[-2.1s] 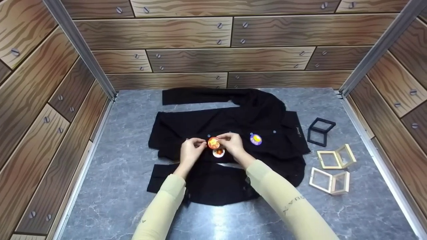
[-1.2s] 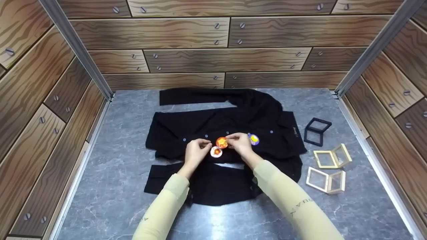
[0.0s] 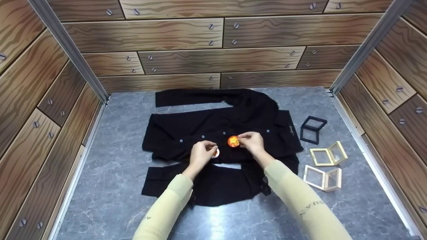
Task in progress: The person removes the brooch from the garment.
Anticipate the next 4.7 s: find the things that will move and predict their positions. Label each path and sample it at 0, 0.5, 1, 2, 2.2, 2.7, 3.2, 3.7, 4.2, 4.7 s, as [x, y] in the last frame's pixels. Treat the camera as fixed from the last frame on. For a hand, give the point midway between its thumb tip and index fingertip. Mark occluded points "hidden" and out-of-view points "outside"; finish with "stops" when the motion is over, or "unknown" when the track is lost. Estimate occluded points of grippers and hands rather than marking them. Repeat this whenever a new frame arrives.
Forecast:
round orange-red star brooch: [234, 141] [238, 142] [244, 142] [258, 142] [260, 142] [266, 142] [271, 141] [275, 140] [283, 140] [288, 138]
left hand: [223, 149] [228, 149] [231, 150] [238, 151] [240, 152] [244, 153] [247, 153] [250, 155] [254, 156] [258, 158]
right hand: [243, 141] [248, 142] [254, 142] [267, 142] [269, 142] [275, 143] [280, 141] [285, 141] [292, 142] [296, 140]

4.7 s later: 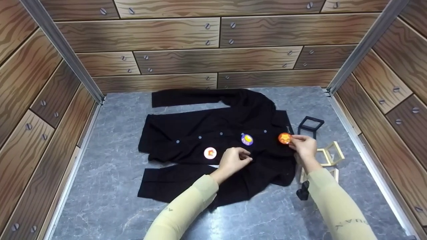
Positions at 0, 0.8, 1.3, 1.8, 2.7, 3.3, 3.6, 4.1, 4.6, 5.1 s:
round orange-red star brooch: [285, 138] [292, 137] [298, 137] [304, 138] [309, 135] stops
left hand: [256, 159] [261, 159] [264, 159] [267, 160] [263, 159] [259, 157] [257, 158] [254, 157] [249, 157] [245, 155]
right hand: [293, 140] [300, 139] [307, 139] [313, 140] [316, 140] stops

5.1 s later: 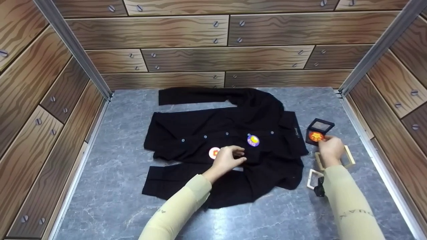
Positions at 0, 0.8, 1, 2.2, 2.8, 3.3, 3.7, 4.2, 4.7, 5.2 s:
left hand: [250, 157] [246, 155] [244, 154] [238, 153] [233, 152] [228, 151] [224, 150] [220, 149] [215, 151] [214, 152]
right hand: [326, 142] [319, 137] [312, 136] [289, 139] [280, 140] [273, 141] [268, 142] [262, 144] [255, 146] [249, 148]

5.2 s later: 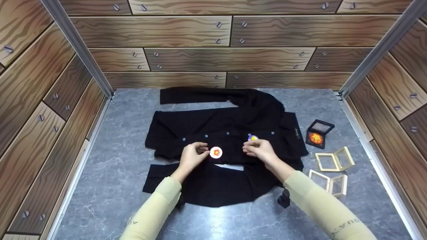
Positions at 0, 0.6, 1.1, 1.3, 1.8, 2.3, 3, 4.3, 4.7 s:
right hand: [250, 148] [240, 153] [236, 155] [235, 155] [232, 155] stops

